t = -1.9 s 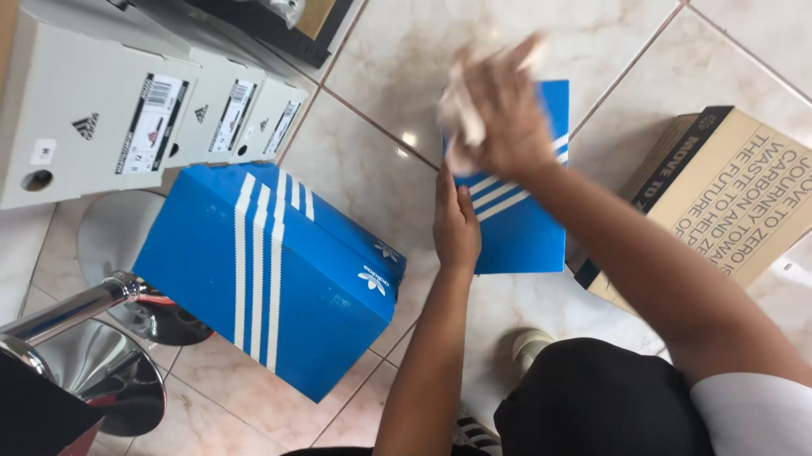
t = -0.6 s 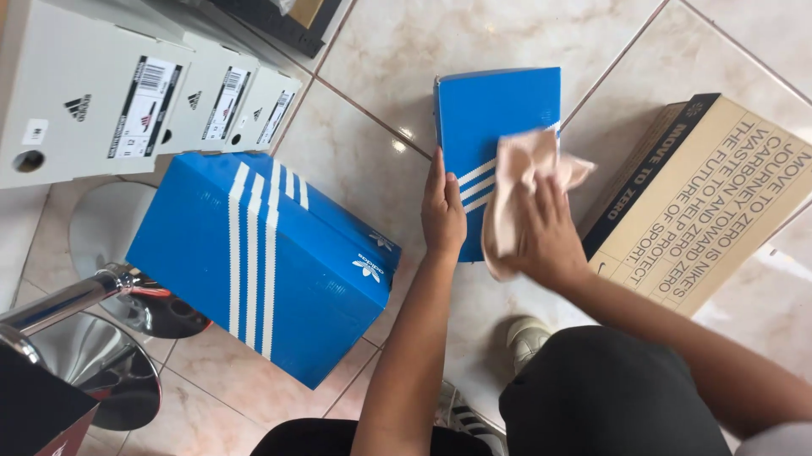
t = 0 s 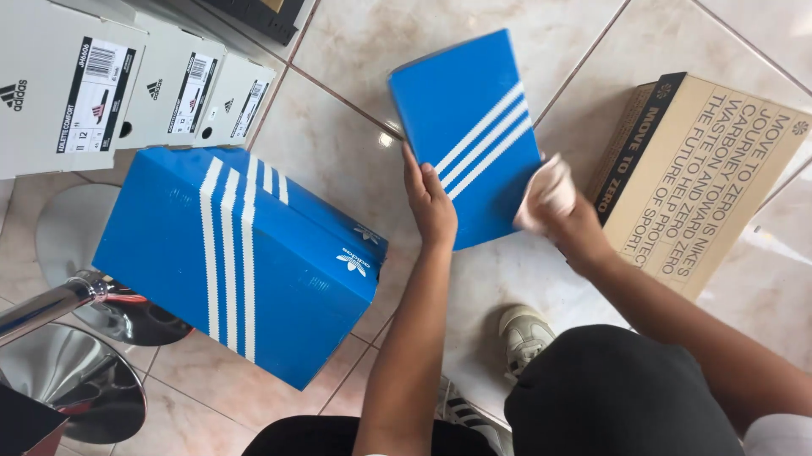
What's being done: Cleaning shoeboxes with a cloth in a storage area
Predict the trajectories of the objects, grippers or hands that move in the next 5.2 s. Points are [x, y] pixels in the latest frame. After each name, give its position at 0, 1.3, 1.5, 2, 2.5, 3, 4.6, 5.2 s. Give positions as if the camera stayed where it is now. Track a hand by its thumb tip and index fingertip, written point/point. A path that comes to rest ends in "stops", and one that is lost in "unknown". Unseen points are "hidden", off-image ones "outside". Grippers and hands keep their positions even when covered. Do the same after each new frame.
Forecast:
pale pink cloth: [546, 193] [434, 170] [435, 156] [425, 203] [427, 161] [486, 210] [536, 184] [325, 236]
blue shoebox with white stripes: [469, 142] [530, 154] [520, 152] [516, 168] [515, 169] [539, 188] [507, 150] [502, 174]
left hand: [427, 163]/[404, 145] [435, 195]/[434, 172] [449, 155]/[436, 134] [447, 186]/[435, 177] [457, 157]/[438, 150] [480, 281]/[470, 196] [501, 191]/[478, 147] [200, 321]/[156, 317]
right hand: [530, 200]/[541, 196] [522, 194]/[560, 152] [497, 207]/[537, 125] [498, 216]/[529, 136] [498, 215]/[530, 137] [483, 316]/[520, 186] [550, 202]/[536, 169] [301, 280]/[287, 187]

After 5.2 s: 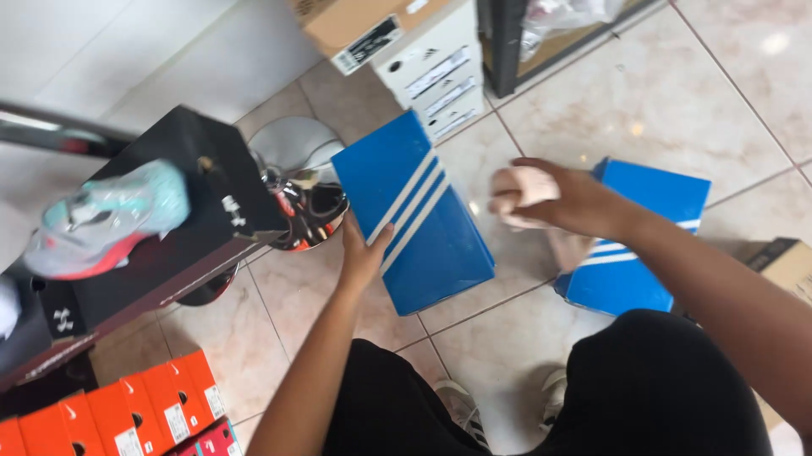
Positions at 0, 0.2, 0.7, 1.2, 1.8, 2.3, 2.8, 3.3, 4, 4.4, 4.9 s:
pale pink cloth: [533, 200] [466, 215] [565, 269] [744, 289] [697, 152] [716, 129] [719, 202] [698, 241] [768, 154] [714, 283] [649, 393]
blue shoebox with white stripes: [411, 213] [411, 217] [482, 259] [659, 242] [661, 249] [672, 237] [661, 246] [664, 244] [653, 245] [657, 244] [667, 238]
left hand: [397, 220]/[352, 210] [388, 226]/[367, 237] [456, 270]/[436, 274] [629, 249]/[594, 232] [614, 227]/[600, 205] [616, 223]/[603, 204] [612, 225]/[599, 207] [613, 224]/[599, 203] [636, 180]/[613, 155] [642, 186]/[618, 160] [643, 188]/[619, 160]
right hand: [512, 214]/[518, 166] [430, 222]/[440, 204] [552, 290]/[550, 279] [710, 293]/[732, 273] [677, 167]/[689, 131] [719, 119]/[736, 134] [675, 235]/[668, 191] [663, 289]/[653, 245] [752, 159]/[758, 159] [702, 299]/[687, 290] [713, 380]/[670, 373]

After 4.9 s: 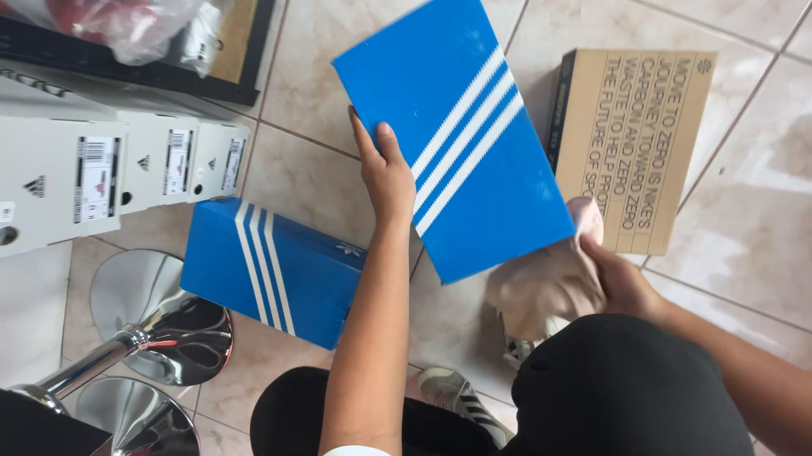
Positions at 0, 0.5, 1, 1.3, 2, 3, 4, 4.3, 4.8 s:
pale pink cloth: [552, 281] [602, 247] [405, 148] [377, 105] [387, 129] [509, 138] [330, 240] [310, 173] [332, 230]
blue shoebox with white stripes: [457, 142] [455, 132] [448, 126] [456, 134] [460, 148] [450, 145] [439, 154] [445, 153] [444, 159]
left hand: [386, 123]/[354, 107] [379, 125]/[347, 102] [456, 226]/[423, 158] [414, 127]/[374, 92] [427, 156]/[397, 120] [369, 137]/[351, 118] [257, 199]/[282, 187] [264, 201]/[296, 187] [263, 203]/[289, 186]
right hand: [589, 233]/[559, 248] [627, 226]/[604, 228] [483, 185]/[471, 176] [480, 179]/[513, 101] [480, 180]/[513, 107] [498, 88]/[504, 84] [330, 276]/[283, 231] [302, 210]/[260, 162] [336, 263]/[294, 233]

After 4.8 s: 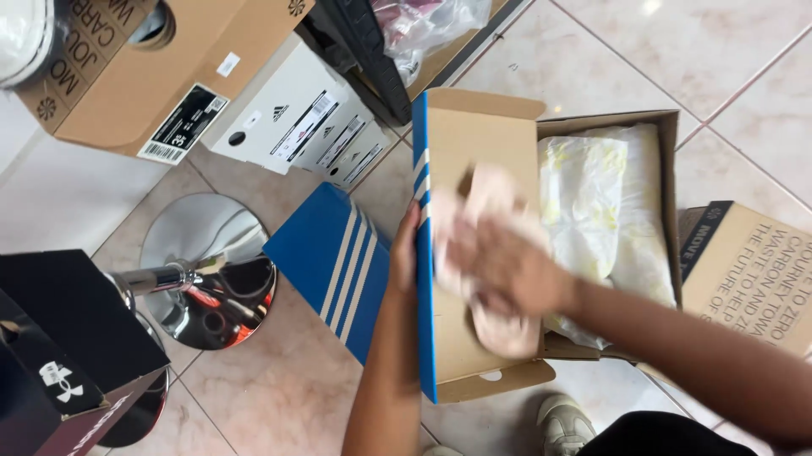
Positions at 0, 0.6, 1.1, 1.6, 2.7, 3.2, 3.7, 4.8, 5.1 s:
pale pink cloth: [495, 260] outside [655, 238] [506, 266] [320, 247] [296, 273] [320, 294] [359, 235] [471, 322]
blue shoebox with white stripes: [552, 241] [606, 240] [599, 225] [618, 239] stops
blue shoebox with white stripes: [332, 266] [332, 266] [332, 266] [361, 270] [388, 298] [377, 295] [376, 298] [366, 300] [360, 295]
left hand: [400, 207]/[425, 203] [608, 246]/[589, 197] [588, 237]/[579, 189] [327, 302]/[296, 290] [353, 338]/[334, 326] [329, 344]/[334, 327] [331, 346]/[330, 327] [338, 328]/[317, 316] [338, 327]/[317, 318]
right hand: [485, 291]/[454, 246] outside [605, 280]/[613, 230] [523, 263]/[488, 228] [280, 266]/[302, 262] [285, 322]/[270, 295] [314, 332]/[301, 314] [337, 244]/[355, 226] [463, 306]/[462, 308]

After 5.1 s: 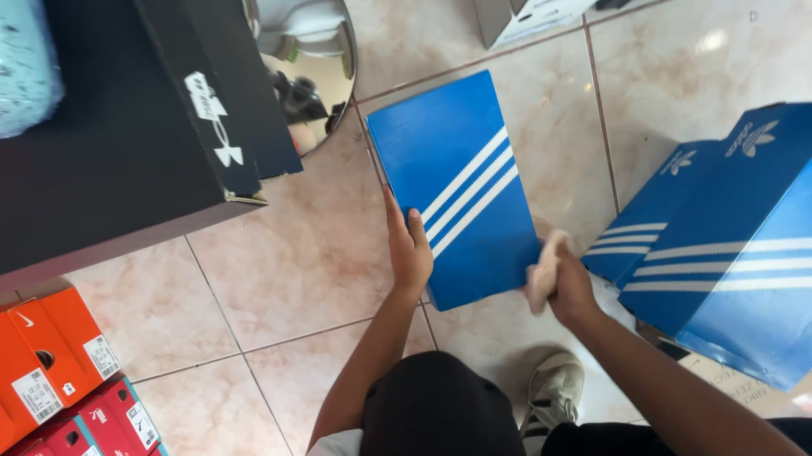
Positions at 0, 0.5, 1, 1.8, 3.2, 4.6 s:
pale pink cloth: [546, 270] [461, 327] [466, 221] [434, 226] [557, 209] [402, 283]
blue shoebox with white stripes: [457, 190] [463, 198] [453, 189] [476, 184] [475, 198] [444, 204]
left hand: [417, 214]/[389, 191] [421, 215]/[394, 191] [477, 298]/[470, 259] [414, 260]/[413, 235] [434, 245]/[412, 204] [345, 271]/[330, 214]
right hand: [551, 251]/[537, 251] [500, 283]/[477, 275] [495, 238]/[478, 215] [481, 225]/[512, 178] [566, 198]/[550, 194] [396, 307]/[387, 277]

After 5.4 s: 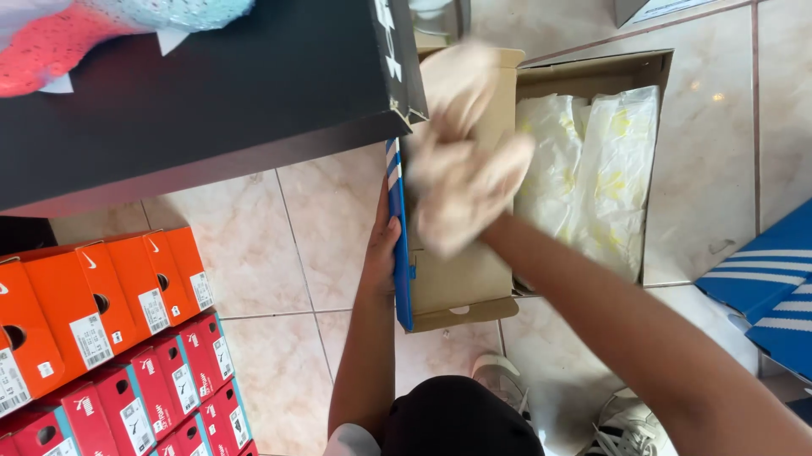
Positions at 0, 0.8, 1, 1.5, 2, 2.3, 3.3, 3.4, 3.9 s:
pale pink cloth: [463, 158] [513, 166] [468, 229] [742, 310] [689, 308] outside [748, 419] [752, 396] [640, 156]
blue shoebox with white stripes: [533, 184] [524, 185] [522, 182] [590, 166] [596, 174] [648, 242] [645, 90] [637, 60] outside
left hand: [391, 218]/[383, 180] [387, 229]/[381, 191] [389, 227]/[382, 186] [541, 196]/[495, 155] [601, 212]/[528, 174] [604, 328]/[528, 255] [638, 105]/[510, 86] [636, 70]/[507, 62] [518, 41]/[462, 68]
right hand: [418, 192]/[452, 199] [494, 157]/[486, 134] [456, 241]/[429, 220] [671, 239]/[687, 228] [651, 253]/[658, 224] outside/[808, 333] [799, 355]/[739, 288] [793, 332]/[732, 271] [668, 69]/[643, 68]

